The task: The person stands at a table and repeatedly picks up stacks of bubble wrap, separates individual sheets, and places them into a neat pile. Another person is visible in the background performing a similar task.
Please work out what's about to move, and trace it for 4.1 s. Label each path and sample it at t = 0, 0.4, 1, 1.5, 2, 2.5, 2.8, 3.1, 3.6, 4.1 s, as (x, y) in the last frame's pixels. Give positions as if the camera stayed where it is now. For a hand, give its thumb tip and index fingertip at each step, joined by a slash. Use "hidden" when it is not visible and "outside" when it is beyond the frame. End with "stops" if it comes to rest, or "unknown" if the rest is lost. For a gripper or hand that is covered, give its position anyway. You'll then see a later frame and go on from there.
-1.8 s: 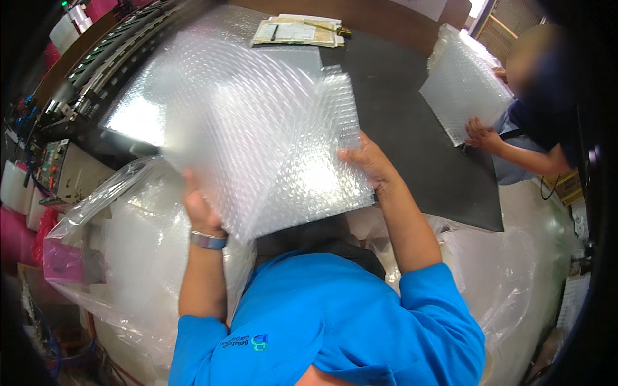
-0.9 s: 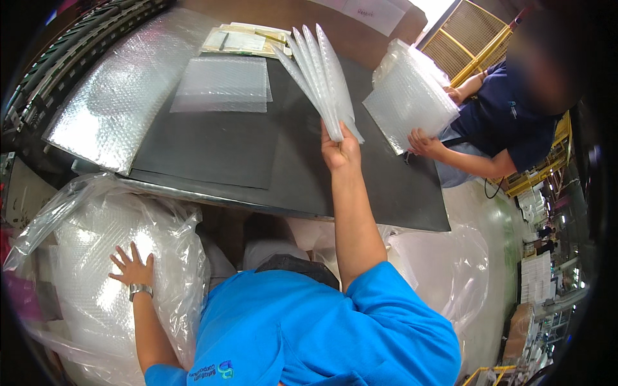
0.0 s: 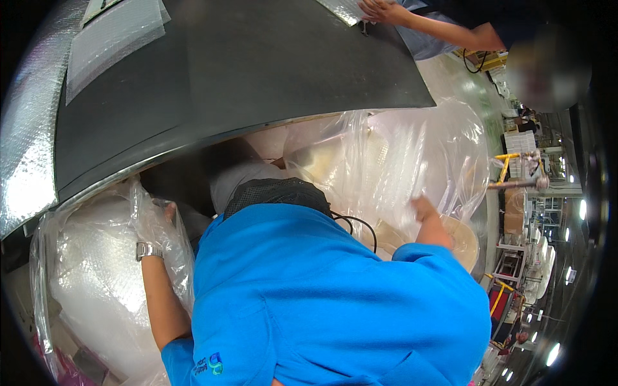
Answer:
large clear plastic bag: (111, 275) (95, 294) (101, 299) stops
left hand: (166, 209)/(146, 195) (145, 235)/(108, 199) (123, 332)/(112, 317) (100, 97)/(79, 76) (121, 77)/(105, 65) (120, 75)/(104, 64) (121, 75)/(105, 65) (125, 71)/(110, 59) (84, 68)/(54, 72) (114, 70)/(96, 64)
right hand: (410, 196)/(409, 191) (410, 140)/(410, 140) (176, 12)/(187, 4) (160, 45)/(168, 38) outside (159, 10)/(173, 2) (144, 19)/(164, 3) (142, 25)/(164, 6) (145, 24)/(157, 10) (142, 25)/(156, 10)

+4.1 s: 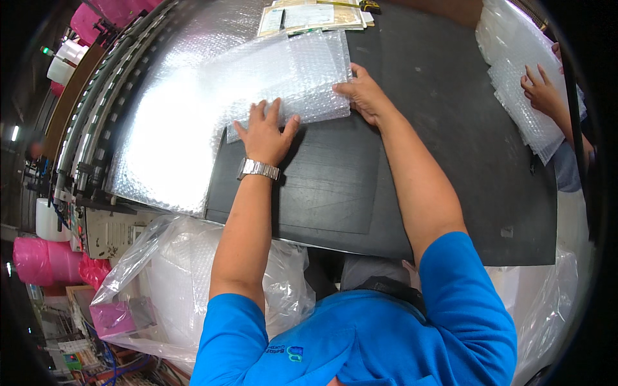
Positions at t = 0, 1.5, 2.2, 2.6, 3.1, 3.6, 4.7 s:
stack of bubble wrap sheets: (290, 82) (282, 80) stops
left hand: (297, 121)/(276, 101) (275, 109)/(256, 100) (269, 109)/(250, 100) (259, 107)/(231, 99) (308, 126)/(297, 105) (310, 125)/(300, 102) (278, 108)/(263, 101)
right hand: (333, 86)/(346, 69) (324, 86)/(348, 68) (323, 86)/(346, 66) (324, 88)/(345, 66) (322, 86)/(342, 66) (318, 90)/(345, 64) unknown

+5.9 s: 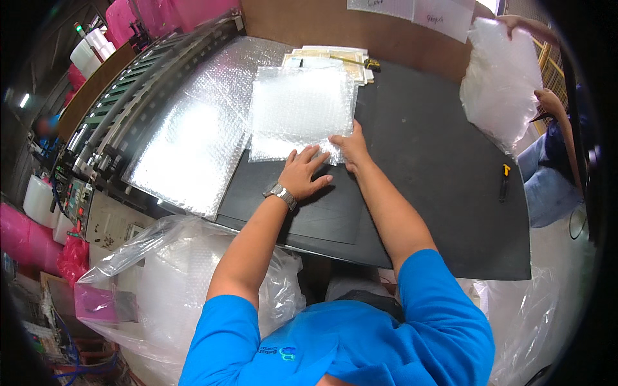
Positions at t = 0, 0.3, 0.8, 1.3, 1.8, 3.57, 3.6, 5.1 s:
stack of bubble wrap sheets: (301, 114) (296, 85) (313, 157) (327, 147) (328, 151) (152, 167) (151, 168) (187, 180)
left hand: (330, 179)/(325, 152) (290, 170)/(226, 146) (286, 189)/(250, 147) (294, 186)/(270, 151) (292, 196)/(267, 158) (151, 213)/(163, 193) (151, 213)/(164, 192) (184, 225)/(201, 203)
right hand: (329, 138)/(348, 120) (370, 109)/(371, 63) (393, 139)/(368, 102) (385, 141)/(385, 110) (376, 165)/(378, 130) (351, 184)/(352, 168) (350, 184)/(352, 168) (342, 195)/(340, 181)

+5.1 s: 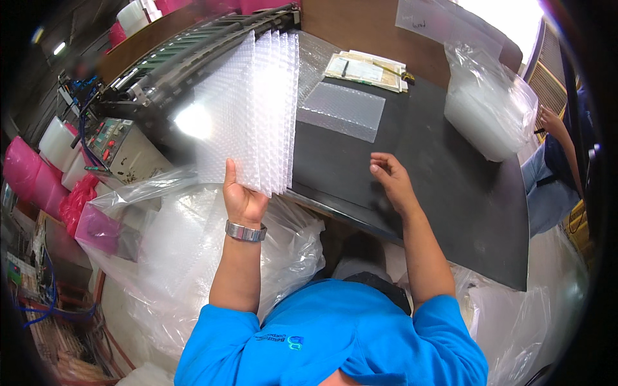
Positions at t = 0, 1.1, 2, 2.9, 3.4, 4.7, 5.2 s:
stack of bubble wrap sheets: (249, 116) (353, 172) (446, 335) hidden hidden hidden hidden
stack of bubble wrap sheets: (343, 109) (343, 109) (343, 109) (337, 111) (326, 132) stops
bubble wrap sheet: hidden hidden hidden (323, 99) (314, 113) (205, 247) (209, 242)
left hand: (227, 161)/(249, 146) (324, 225)/(323, 204) (305, 167)/(300, 155) (310, 166)/(308, 165) (313, 168)/(312, 146) (186, 278)/(174, 275) (232, 250)/(212, 231)
right hand: (373, 167)/(372, 156) (412, 205)/(411, 186) (471, 326)/(475, 319) (349, 128)/(376, 111) (341, 153)/(354, 124) (355, 143)/(369, 133) (362, 139)/(374, 133)

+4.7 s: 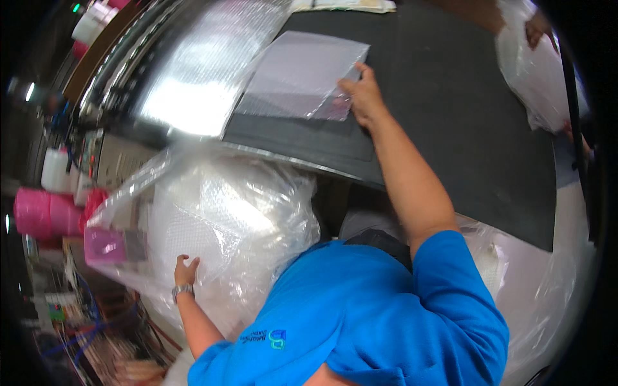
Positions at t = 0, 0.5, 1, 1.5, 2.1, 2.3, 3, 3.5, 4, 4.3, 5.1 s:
stack of bubble wrap sheets: (301, 77) (299, 77) (311, 76) (315, 74) (319, 71) (328, 63) (329, 62) (324, 64) (319, 65) (319, 64) (324, 65)
bubble wrap sheet: (208, 222) (208, 218) (205, 184) stops
left hand: (196, 258)/(185, 257) (234, 219)/(212, 204) (256, 138)/(240, 119) (299, 124)/(281, 87) (295, 67)/(277, 50) (341, 98)/(333, 78) (266, 81)/(250, 77) (263, 82)/(248, 78) (260, 83)/(244, 79) (255, 82)/(227, 79) (278, 74)/(259, 66)
right hand: (339, 81)/(357, 65) (347, 74)/(363, 64) (369, 62)/(348, 68) (371, 61)/(344, 69) (346, 70)/(346, 71) (347, 70)/(347, 68) (350, 73)/(359, 69) (350, 71)/(358, 69) (351, 72)/(355, 69) (350, 73)/(354, 69) (348, 77)/(350, 69)

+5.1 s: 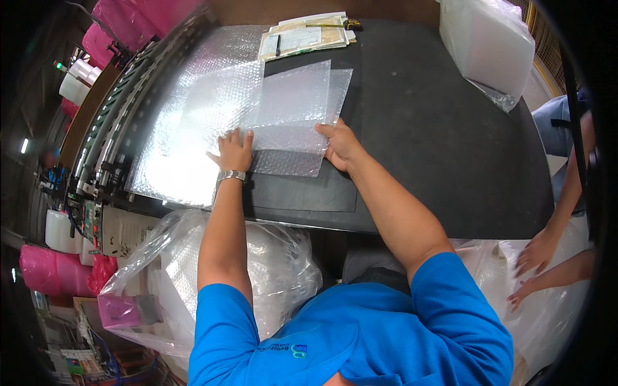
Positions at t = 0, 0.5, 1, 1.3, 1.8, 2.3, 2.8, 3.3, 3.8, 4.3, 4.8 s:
stack of bubble wrap sheets: (292, 121) (294, 119) (286, 118) (287, 117) (289, 119) (289, 120) (289, 122) (291, 119) (287, 114) (246, 85) (301, 142)
left hand: (252, 134)/(234, 128) (257, 130)/(239, 118) (302, 168)/(295, 151) (288, 156)/(280, 142) (246, 140)/(237, 135) (243, 141)/(231, 135) (252, 138)/(223, 123) (276, 139)/(263, 122) (308, 152)/(297, 133) (224, 159)/(146, 143) (280, 180)/(259, 154)
right hand: (317, 126)/(319, 115) (317, 126)/(319, 115) (317, 121)/(319, 113) (314, 127)/(319, 113) (315, 128)/(323, 115) (315, 127)/(323, 115) (316, 129)/(322, 115) (317, 129)/(323, 113) (314, 128)/(318, 113) (333, 95)/(312, 47) (351, 94)/(327, 35)

